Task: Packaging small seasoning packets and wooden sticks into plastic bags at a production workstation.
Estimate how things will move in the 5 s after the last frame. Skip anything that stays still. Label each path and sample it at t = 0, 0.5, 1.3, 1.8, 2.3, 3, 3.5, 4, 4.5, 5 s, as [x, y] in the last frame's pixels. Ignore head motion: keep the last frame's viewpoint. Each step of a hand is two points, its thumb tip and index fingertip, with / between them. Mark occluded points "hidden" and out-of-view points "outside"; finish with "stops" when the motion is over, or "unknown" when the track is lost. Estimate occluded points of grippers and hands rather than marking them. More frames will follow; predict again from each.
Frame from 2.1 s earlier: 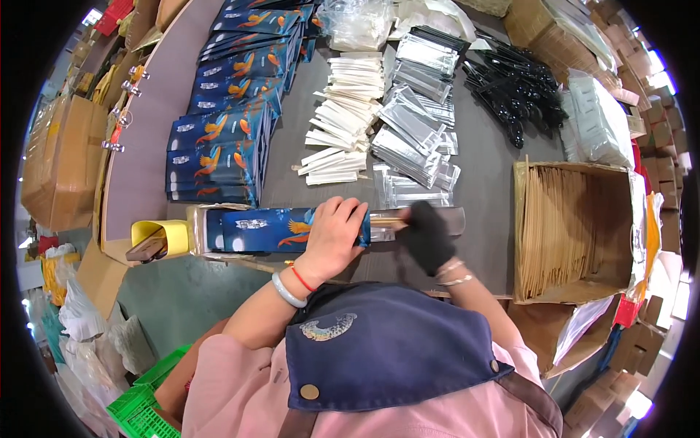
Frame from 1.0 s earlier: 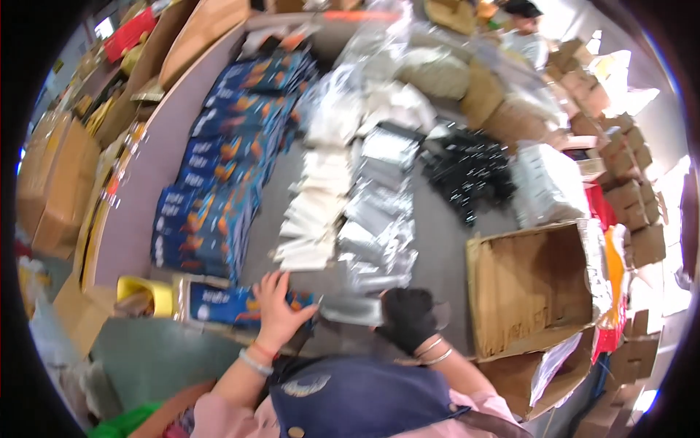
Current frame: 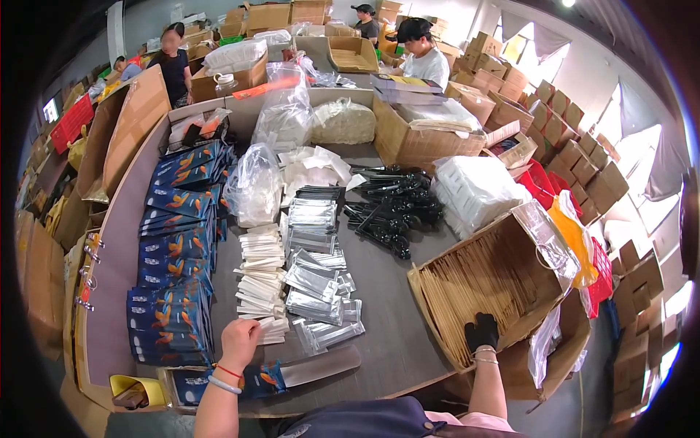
metal guide scoop: [312, 369] [312, 369] [312, 369] [312, 369] [312, 369] [312, 369] [318, 364] [341, 356] [312, 371] [320, 370]
blue printed pouch: [235, 384] [235, 384] [235, 384] [235, 384] [235, 384] [237, 386] [247, 382] [166, 317] stops
pair of wooden chopsticks: hidden hidden [393, 320] [370, 324] [371, 320] [316, 367] hidden hidden hidden hidden
clear plastic packet: hidden hidden [317, 285] [314, 294] [329, 363] [314, 372] hidden hidden hidden hidden
left hand: [259, 330]/[257, 328] [271, 318]/[268, 314] [318, 292]/[317, 279] [321, 286]/[316, 275] [323, 365]/[321, 358] [297, 392]/[288, 362] [301, 384]/[310, 361] [267, 365]/[245, 338] [285, 374]/[252, 347] [253, 333]/[251, 331]
right hand: [468, 324]/[477, 319] [477, 318]/[481, 307] [393, 339]/[391, 339] [384, 341]/[385, 339] [387, 337]/[387, 335] [351, 362]/[343, 354] [325, 376]/[323, 353] [351, 371]/[351, 344] [314, 388]/[308, 358] [456, 316]/[463, 305]

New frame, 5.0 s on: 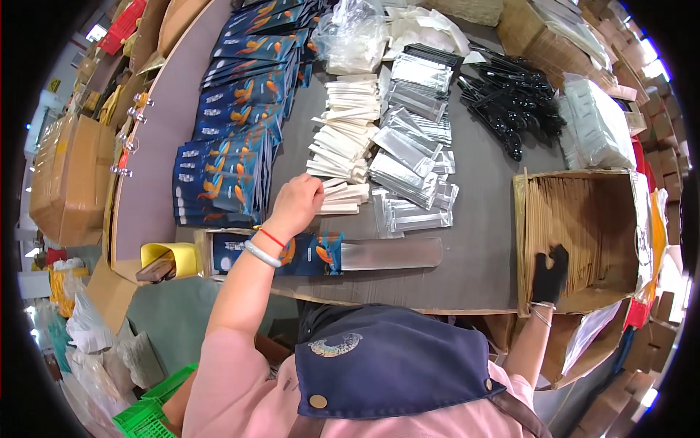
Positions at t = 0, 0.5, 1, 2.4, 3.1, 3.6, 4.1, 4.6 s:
metal guide scoop: [383, 254] [383, 254] [383, 254] [421, 237] [368, 257] [392, 254] stops
blue printed pouch: [282, 253] [282, 253] [282, 253] [222, 163] [220, 148] stops
clear plastic packet: [405, 150] [397, 161] [404, 237] hidden hidden hidden hidden hidden
left hand: [321, 195]/[319, 193] [398, 156]/[403, 144] [400, 229]/[398, 216] [281, 194]/[284, 171] [344, 250]/[315, 208] [331, 190]/[327, 189] [385, 173]/[390, 157] [387, 187]/[382, 176]
right hand: [539, 251]/[549, 243] [546, 267]/[551, 266] [549, 266]/[547, 264] [422, 262]/[438, 227] [362, 278]/[370, 241] [533, 249]/[544, 240] [546, 269]/[552, 267] [559, 278]/[565, 274]

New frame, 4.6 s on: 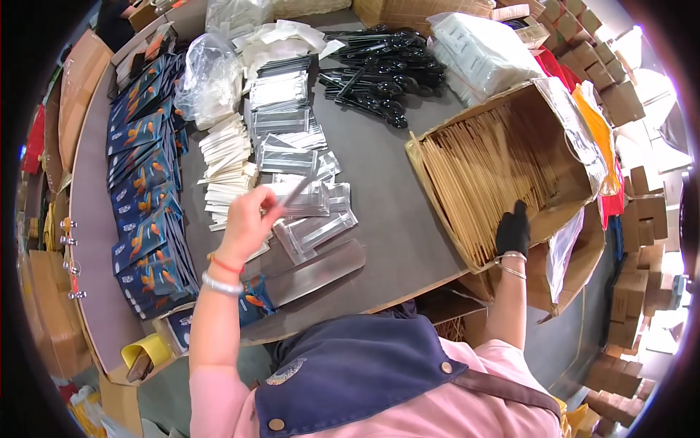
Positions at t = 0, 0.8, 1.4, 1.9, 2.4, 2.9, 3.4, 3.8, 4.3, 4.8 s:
metal guide scoop: [311, 275] [311, 275] [325, 242] [332, 264] [293, 284] [311, 276] [311, 276] [311, 276] [311, 276] [322, 260]
blue printed pouch: [235, 312] [236, 310] [197, 293] [143, 264] stops
blue printed pouch: hidden hidden [237, 316] [220, 314] [213, 318] [214, 317] [214, 317] [214, 317] [220, 314] [234, 309]
pair of wooden chopsticks: [505, 164] [320, 264] hidden hidden hidden hidden hidden hidden hidden hidden
pair of wooden chopsticks: hidden hidden hidden hidden hidden hidden hidden [467, 184] [304, 276] hidden
clear plastic packet: [295, 192] [311, 277] hidden hidden hidden hidden hidden hidden hidden hidden
clear plastic packet: hidden hidden hidden hidden hidden [298, 192] [299, 197] [317, 256] [305, 282] hidden
left hand: [281, 215]/[272, 207] [298, 305]/[284, 268] [244, 288]/[249, 278] [280, 290]/[238, 266] [264, 271]/[244, 254] [253, 251]/[249, 250] [286, 205]/[284, 183] [307, 266]/[298, 253] [295, 305]/[280, 270] [299, 296]/[303, 262]
right hand: [504, 214]/[510, 206] [344, 255]/[338, 246] [342, 274]/[335, 240] [342, 281]/[334, 246] [303, 294]/[292, 260] [481, 208]/[490, 200] [486, 211]/[491, 206] [486, 212]/[487, 201] [336, 270]/[325, 261] [321, 281]/[316, 252]

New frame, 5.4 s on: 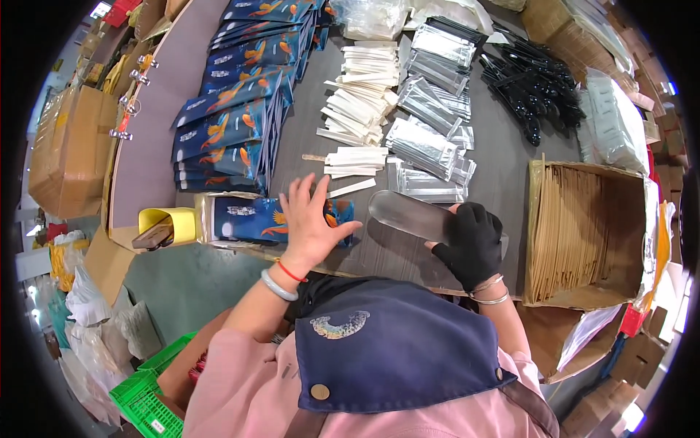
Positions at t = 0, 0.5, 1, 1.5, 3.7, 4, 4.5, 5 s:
metal guide scoop: [431, 222] [378, 228] [417, 234] stops
pair of wooden chopsticks: hidden hidden hidden hidden [511, 137] [446, 189] stops
clear plastic packet: hidden hidden hidden [421, 147] [401, 222] stops
left hand: [346, 220]/[323, 177] [352, 222]/[333, 181] [372, 181]/[368, 179] [408, 158]/[409, 138] [380, 222]/[379, 220] stops
right hand: [433, 245]/[453, 213] [378, 249]/[388, 210] [549, 254]/[562, 252] [543, 256]/[550, 253] [510, 182]/[503, 181] [467, 224]/[468, 219] stops

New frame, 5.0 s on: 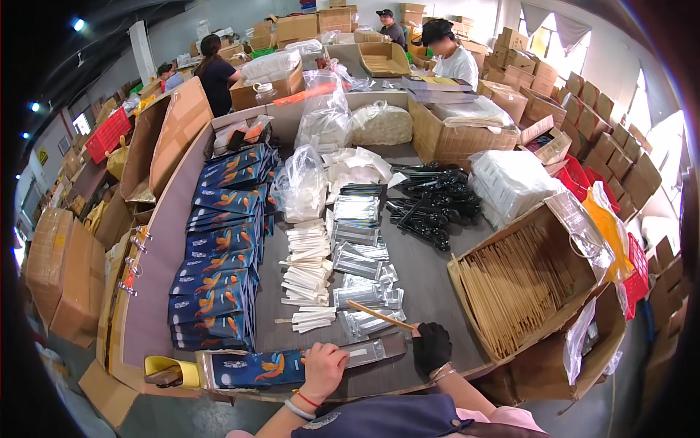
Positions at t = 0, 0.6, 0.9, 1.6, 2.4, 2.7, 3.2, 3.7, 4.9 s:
pair of wooden chopsticks: [386, 318] [381, 321] [381, 321] [379, 323] [377, 324] [377, 324] [377, 324] [376, 323] [355, 351]
clear plastic packet: [363, 354] [363, 354] [364, 354] [364, 352] [364, 353] [363, 353] [363, 352] [363, 352] [346, 358]
right hand: [415, 332]/[415, 328] [410, 336]/[412, 328] [409, 335]/[411, 327] [409, 336]/[410, 329] [409, 336]/[410, 330] [407, 338]/[410, 330] [407, 337]/[409, 330] [407, 337]/[410, 328] [385, 349]/[379, 342]

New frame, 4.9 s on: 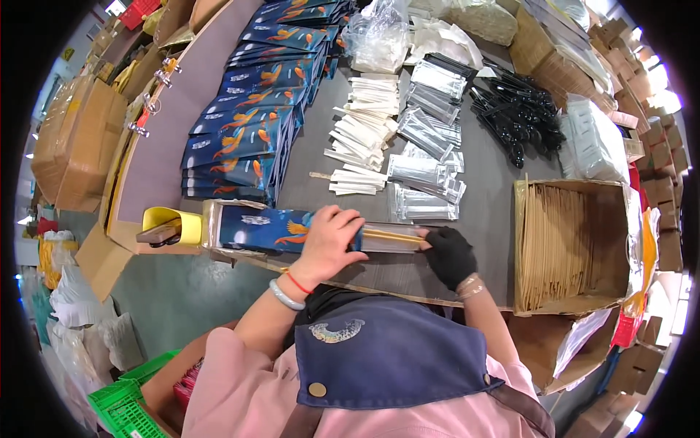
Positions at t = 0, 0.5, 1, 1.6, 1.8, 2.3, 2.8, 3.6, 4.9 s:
metal guide scoop: [392, 238] [392, 238] [416, 239] [438, 245] [438, 250] [437, 257] [431, 246] [420, 249] [411, 254]
stack of blue pouches: [260, 96] [260, 96] [260, 96] [265, 90] [277, 67] [291, 42] [273, 70] stops
blue printed pouch: [289, 231] [297, 232] [271, 203] [239, 171] [249, 136] [269, 94] [239, 160] stops
left hand: [361, 259]/[362, 221] [367, 260]/[388, 224] [340, 223]/[349, 218] [281, 185]/[257, 125] [294, 144]/[273, 87] [310, 101]/[290, 52] [341, 257]/[370, 234] [344, 268]/[360, 241] [354, 250]/[336, 216]
right hand: [423, 245]/[419, 234] [379, 251]/[389, 232] [420, 264]/[439, 238] [433, 264]/[456, 239] [433, 269]/[456, 243] [435, 271]/[456, 245] [432, 263]/[454, 239] [426, 271]/[443, 245] [417, 271]/[431, 244]

